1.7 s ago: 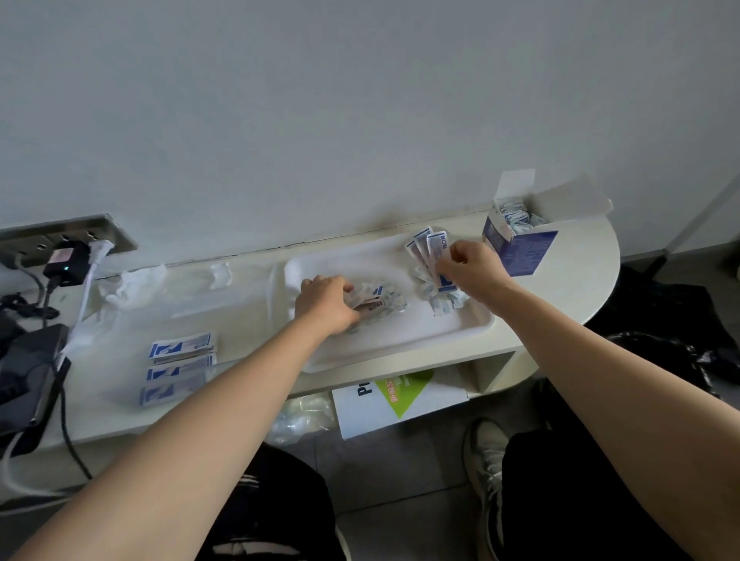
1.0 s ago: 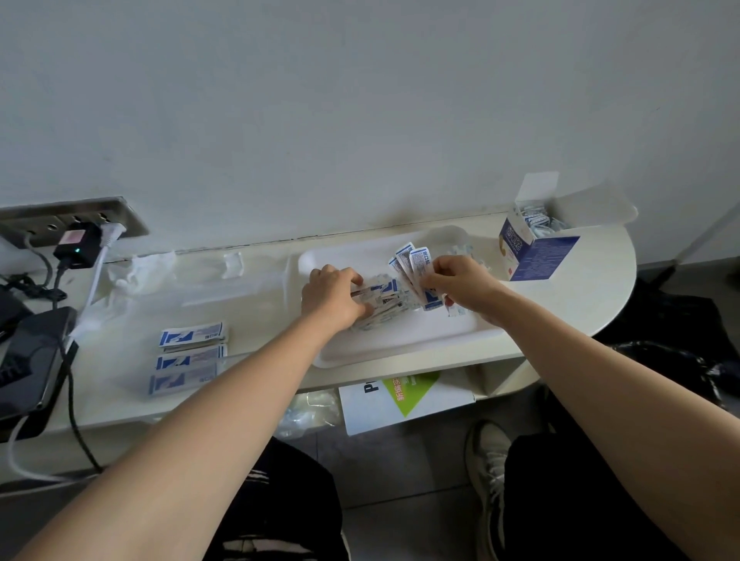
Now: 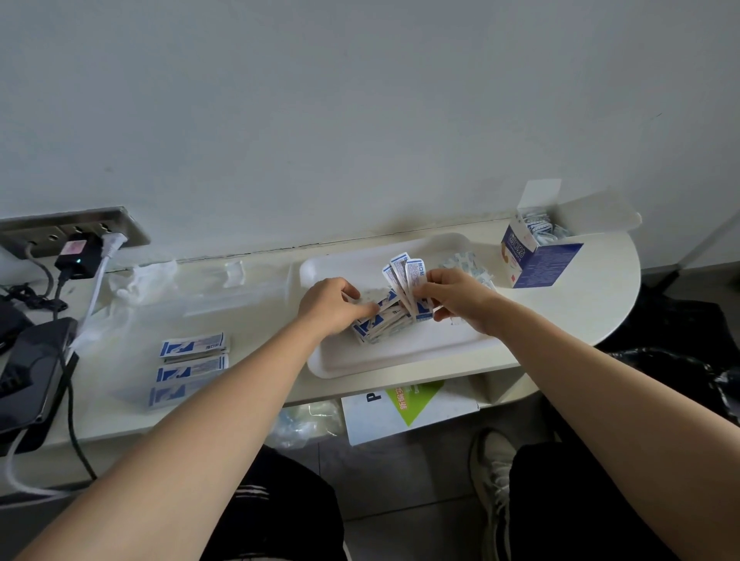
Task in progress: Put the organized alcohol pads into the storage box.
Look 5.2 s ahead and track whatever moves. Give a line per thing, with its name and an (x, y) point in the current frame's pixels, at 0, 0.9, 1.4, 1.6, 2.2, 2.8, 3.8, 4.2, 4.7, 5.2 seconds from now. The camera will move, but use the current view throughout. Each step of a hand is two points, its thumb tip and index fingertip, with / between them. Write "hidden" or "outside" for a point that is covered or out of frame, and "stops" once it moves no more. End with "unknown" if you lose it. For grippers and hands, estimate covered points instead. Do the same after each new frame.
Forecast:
stack of blue-and-white pad packets: (409, 283) (413, 280) (418, 273) (417, 269) (415, 264) (422, 260) (432, 255) (453, 245) (470, 251) (452, 263)
few blue-and-white pad packets: hidden (381, 296) (369, 276) (352, 266) (392, 272) (395, 275) (392, 271) (406, 272) (420, 256) hidden
left hand: (377, 305)/(359, 296) (384, 308)/(363, 287) (369, 280)/(361, 283) (351, 263)/(353, 268) (399, 270)/(402, 273) (405, 273)/(404, 274) (409, 275)/(408, 276) (423, 280)/(416, 278) (424, 252)/(423, 254) (430, 298)/(420, 272)
right hand: (414, 288)/(415, 297) (417, 286)/(417, 295) (421, 281)/(415, 288) (421, 278)/(411, 283) (418, 269)/(415, 277) (427, 267)/(421, 272) (434, 265)/(430, 267) (454, 257)/(448, 255) (472, 261)/(468, 262) (456, 267)/(456, 275)

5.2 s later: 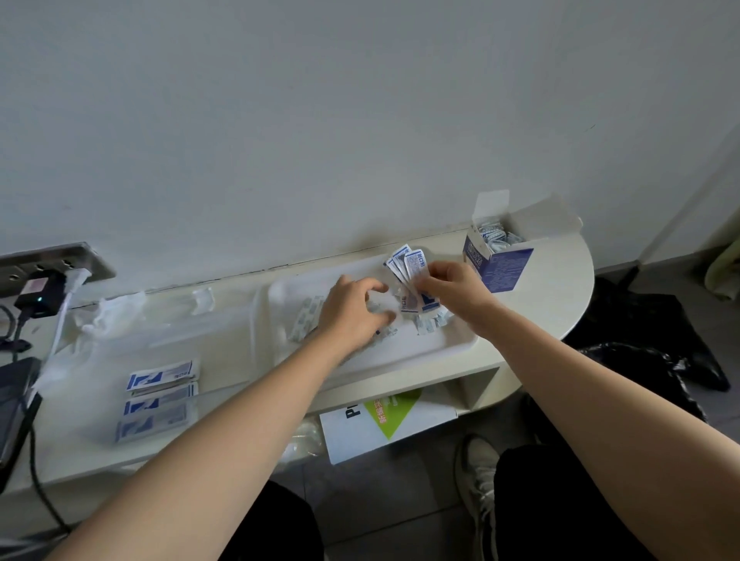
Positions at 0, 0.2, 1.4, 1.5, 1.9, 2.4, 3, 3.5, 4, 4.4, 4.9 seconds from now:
stack of blue-and-white pad packets: (412, 275) (401, 299) (378, 337) (379, 336) (380, 337) (361, 305) (200, 354) (219, 374) (143, 386) (148, 389) (152, 398)
left hand: (394, 310)/(383, 286) (366, 348)/(353, 289) (361, 344)/(354, 329) (358, 346)/(354, 328) (367, 346)/(364, 336) (333, 308)/(342, 302) (197, 344)/(206, 345) (224, 359)/(224, 360) (160, 366)/(167, 364) (105, 368)/(90, 345) (93, 387)/(91, 372)
right hand: (417, 279)/(416, 287) (405, 294)/(426, 310) (388, 336)/(381, 326) (390, 337)/(385, 327) (388, 341)/(384, 334) (369, 305)/(369, 304) (224, 341)/(221, 336) (223, 340)/(220, 340) (178, 369)/(180, 367) (183, 381)/(186, 372) (184, 385)/(198, 369)

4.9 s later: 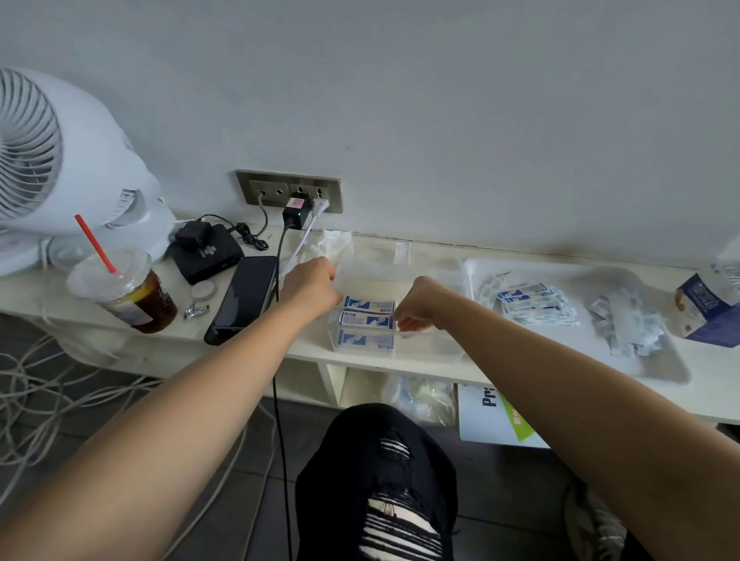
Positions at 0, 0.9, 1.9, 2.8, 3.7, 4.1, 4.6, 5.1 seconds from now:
thin bunch of blue-and-white pad packets: hidden (539, 295) (548, 282) (564, 291) (566, 282) (459, 260) (376, 297) (367, 303)
left hand: (335, 294)/(333, 282) (528, 282)/(533, 274) (546, 282)/(553, 276) (574, 298)/(565, 293) (549, 282)/(550, 297) (446, 251)/(448, 253) (346, 276)/(337, 273) (341, 281)/(337, 278)
right hand: (391, 318)/(402, 310) (562, 303)/(552, 298) (568, 268)/(561, 283) (579, 296)/(575, 291) (580, 280)/(580, 282) (484, 259)/(486, 256) (399, 296)/(403, 289) (396, 292)/(405, 290)

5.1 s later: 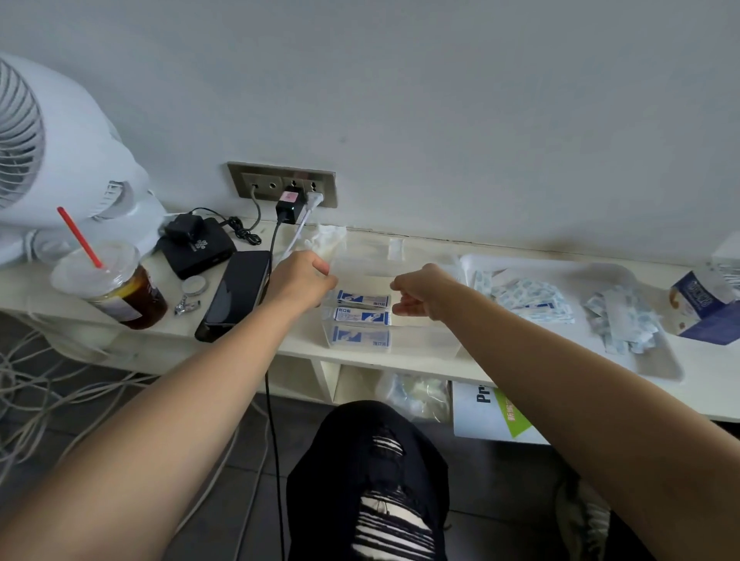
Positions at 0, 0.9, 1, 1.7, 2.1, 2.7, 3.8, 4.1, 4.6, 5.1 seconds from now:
pale patterned pad packets: hidden hidden hidden hidden hidden (619, 300) (677, 291) (687, 285) (722, 288) (689, 296)
open purple-and-white carton: (709, 304) (709, 304) (709, 304) (709, 304) (709, 304) (709, 304) (709, 304) (728, 298) outside outside
left hand: (335, 276)/(331, 273) (494, 260)/(502, 257) (522, 274)/(529, 269) (519, 284)/(507, 282) (503, 270)/(503, 280) (600, 313)/(611, 279) (617, 317)/(615, 290) (634, 328)/(666, 295) (647, 323)/(673, 316) (597, 310)/(628, 309)
right hand: (391, 288)/(400, 286) (554, 288)/(535, 288) (564, 298)/(547, 296) (559, 308)/(547, 307) (559, 309)/(545, 308) (631, 306)/(632, 300) (693, 309)/(691, 306) (698, 306)/(694, 300) (731, 313)/(733, 304) (702, 319)/(703, 313)

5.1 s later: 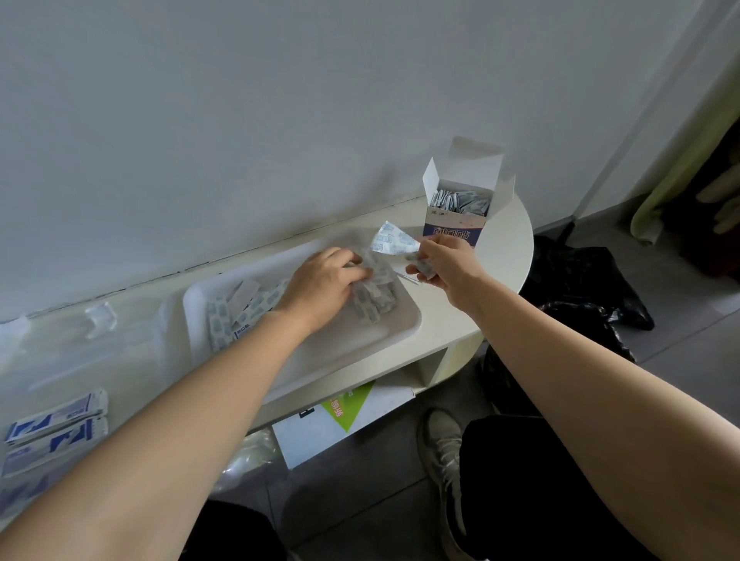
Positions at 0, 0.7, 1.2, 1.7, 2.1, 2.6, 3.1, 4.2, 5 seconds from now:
pale patterned pad packets: (397, 243) (375, 288) (375, 288) (375, 288) hidden hidden hidden hidden hidden
single white pad packet: hidden hidden hidden (381, 243) (349, 285) (316, 273) (348, 278) hidden hidden
stack of pale patterned pad packets: (375, 291) (375, 291) (375, 291) (375, 291) (375, 291) (375, 291) (375, 291) (326, 288) (299, 321)
left hand: (343, 285)/(367, 272) (353, 297)/(358, 272) (352, 296)/(359, 274) (358, 285)/(354, 261) (354, 276)/(351, 271) (310, 279)/(321, 273) (335, 274)/(340, 262) (297, 302)/(287, 277) (306, 329)/(300, 293)
right hand: (420, 255)/(417, 252) (393, 263)/(383, 257) (404, 277)/(416, 263) (395, 258)/(404, 258) (385, 272)/(372, 270) (387, 261)/(380, 263) (341, 267)/(346, 280) (344, 296)/(353, 265) (315, 314)/(312, 295)

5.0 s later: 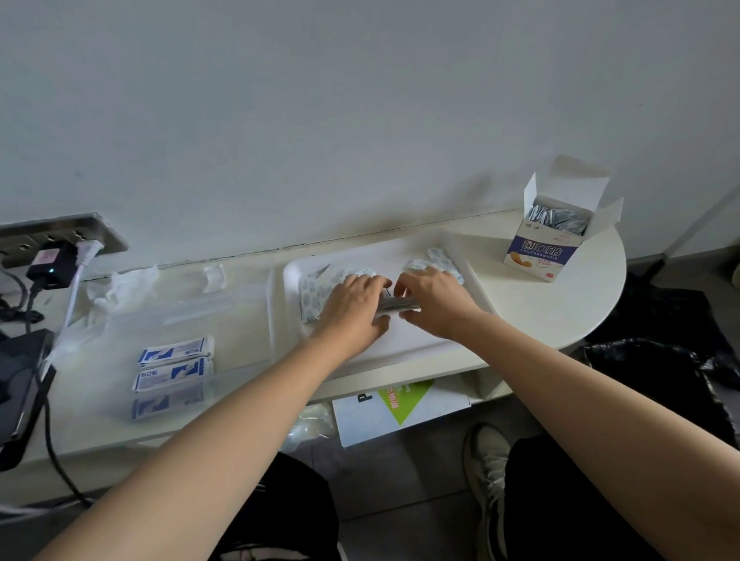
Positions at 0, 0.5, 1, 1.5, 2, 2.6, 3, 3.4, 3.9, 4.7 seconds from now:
stack of pale patterned pad packets: (397, 304) (402, 302) (405, 309) (403, 308) (406, 310) (405, 292) (341, 271) (231, 294) (188, 341) (233, 379)
left hand: (388, 316)/(387, 282) (391, 311)/(385, 292) (391, 314)/(384, 297) (387, 315)/(388, 299) (381, 316)/(378, 298) (380, 297)/(378, 290) (326, 273)/(318, 277) (271, 286)/(256, 285) (219, 318)/(222, 335) (229, 359)/(231, 366)
right hand: (398, 304)/(397, 286) (399, 315)/(401, 290) (403, 316)/(402, 293) (413, 309)/(408, 297) (418, 312)/(416, 295) (417, 290)/(415, 292) (362, 268)/(356, 274) (266, 268)/(266, 283) (228, 306)/(225, 307) (249, 333)/(246, 323)

